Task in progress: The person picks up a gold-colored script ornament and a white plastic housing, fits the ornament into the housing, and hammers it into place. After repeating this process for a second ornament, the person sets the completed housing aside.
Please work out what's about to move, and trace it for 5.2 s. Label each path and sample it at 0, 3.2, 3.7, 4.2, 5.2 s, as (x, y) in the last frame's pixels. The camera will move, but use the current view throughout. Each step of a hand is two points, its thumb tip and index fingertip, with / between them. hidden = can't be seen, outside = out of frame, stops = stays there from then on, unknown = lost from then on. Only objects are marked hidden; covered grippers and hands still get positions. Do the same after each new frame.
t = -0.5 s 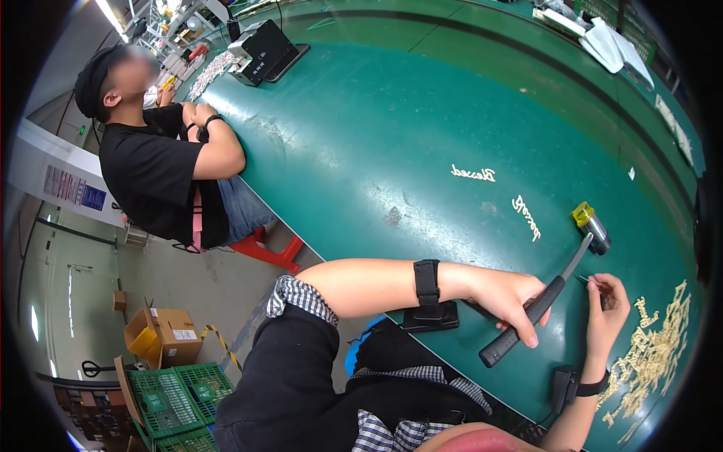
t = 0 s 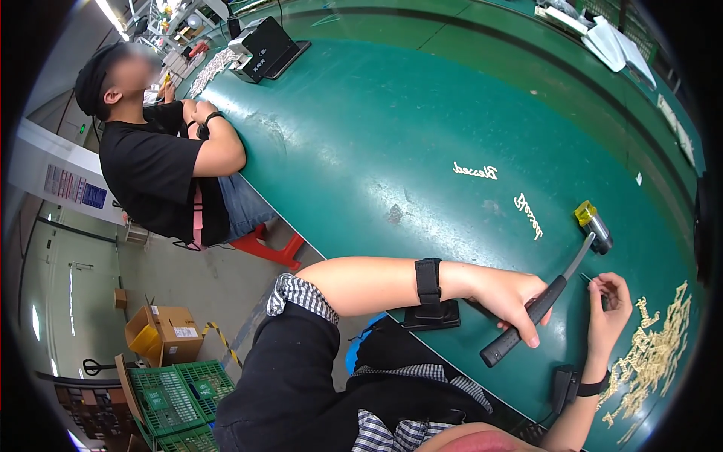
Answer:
mallet with yellow and black head: (561, 281) hidden (562, 283) (562, 281) (570, 244)

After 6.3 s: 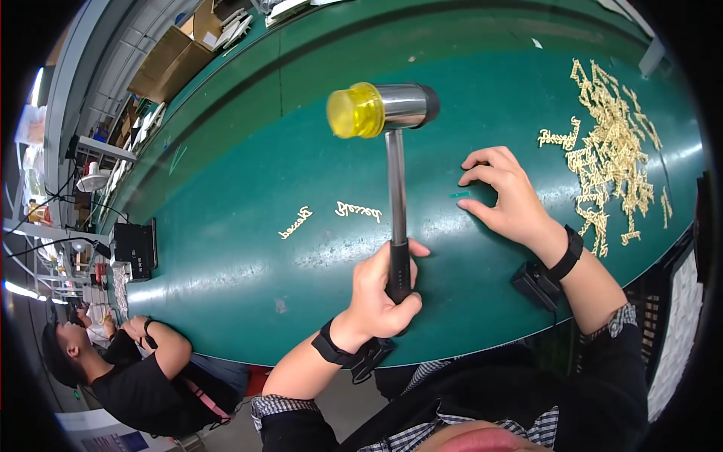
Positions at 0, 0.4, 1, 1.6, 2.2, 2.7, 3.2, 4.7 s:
mallet with yellow and black head: (398, 215) (401, 211) (416, 204) (408, 205) (412, 206) (411, 210) (411, 209) hidden
short green plastic strip: (460, 194) (466, 185) (473, 172) (478, 157) (471, 174) stops
left hand: (407, 287)/(416, 253) (419, 277)/(415, 234) (433, 262)/(431, 228) (441, 260)/(433, 237) (435, 268)/(432, 229) stops
right hand: (472, 194)/(472, 183) (471, 185)/(473, 183) (485, 167)/(486, 164) (488, 155)/(488, 154) (485, 169)/(482, 167) (482, 177)/(481, 174) stops

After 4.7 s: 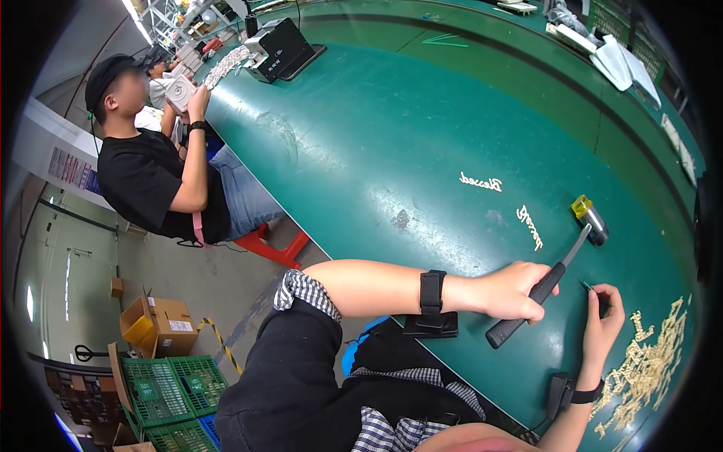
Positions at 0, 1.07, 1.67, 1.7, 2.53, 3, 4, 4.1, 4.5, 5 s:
long green plastic strip: hidden hidden hidden hidden hidden (603, 304) (599, 292) (598, 296) (592, 315) (605, 288)
right hand: (594, 292)/(595, 292) (595, 292)/(596, 291) (594, 291)/(594, 290) (594, 291)/(594, 290) (597, 291)/(601, 280) (612, 302)/(621, 285) (605, 298)/(609, 296) (607, 295)/(610, 295) (600, 317)/(605, 315) (607, 299)/(608, 297)

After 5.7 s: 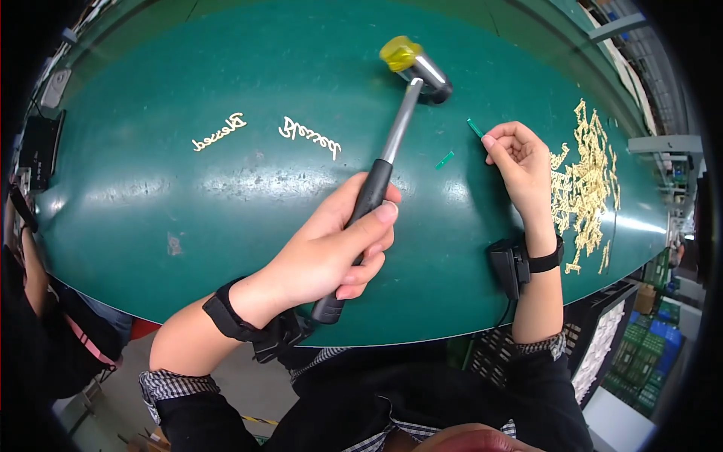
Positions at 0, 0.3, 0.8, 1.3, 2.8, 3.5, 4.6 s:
mallet with yellow and black head: (382, 167) (407, 179) (407, 196) (404, 200) (418, 214) (421, 220) (420, 212)
long green plastic strip: (476, 129) (477, 131) (479, 143) (478, 143) hidden hidden (491, 158)
left hand: (391, 206)/(406, 200) (392, 220)/(403, 208) (395, 233)/(398, 225) (395, 233)/(393, 221) (397, 253)/(404, 239) (400, 260)/(404, 239) (411, 235)/(416, 231)
right hand: (486, 137)/(486, 136) (487, 138)/(486, 138) (487, 143)/(510, 135) (486, 145)/(500, 130) (497, 154)/(499, 138) (503, 162)/(503, 146) (502, 152)/(517, 138)

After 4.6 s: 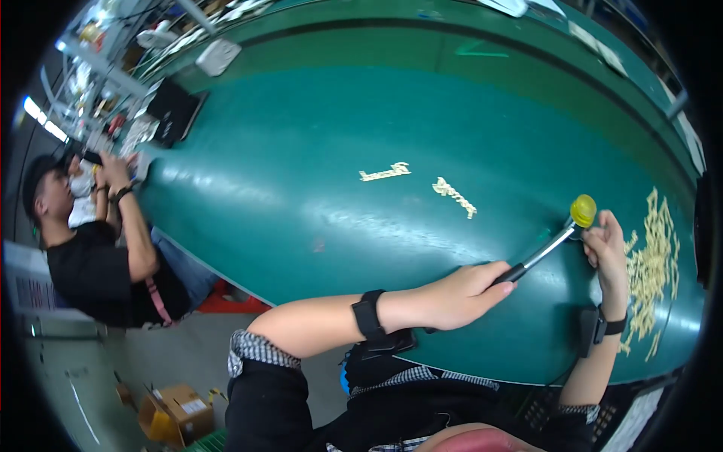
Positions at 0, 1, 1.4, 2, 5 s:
mallet with yellow and black head: (521, 269) (515, 253) (516, 254) (494, 216) (498, 217)
long green plastic strip: (576, 238) (595, 204) (583, 224) hidden hidden
left hand: (512, 284)/(514, 284) (516, 282)/(510, 285) (516, 289)/(508, 290) (502, 254)/(499, 245) (515, 262)/(501, 245)
right hand: (585, 234)/(598, 223) (601, 215)/(596, 201) (600, 221)/(597, 213) (588, 234)/(590, 229) (560, 238)/(565, 236)

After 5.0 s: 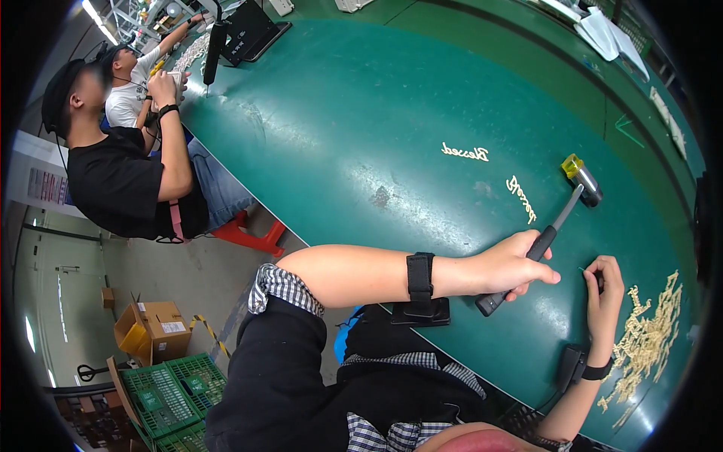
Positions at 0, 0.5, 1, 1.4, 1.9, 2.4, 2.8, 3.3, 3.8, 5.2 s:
mallet with yellow and black head: (550, 232) (550, 232) (551, 232) (551, 232) (551, 232) (551, 232) (551, 232) (553, 236) (576, 267) (576, 267)
white plastic housing: (354, 5) (354, 5) (354, 5) (354, 5) (354, 5) (354, 5) (354, 5) (354, 5) (354, 5) (399, 5)
right hand: (591, 274)/(595, 274) (590, 274)/(594, 272) (591, 274)/(595, 274) (594, 269)/(597, 270) (600, 268)/(599, 261) (599, 270)/(597, 260) (598, 269)/(600, 269) (603, 263)/(607, 271) (609, 262)/(607, 274) (606, 363)/(635, 349)

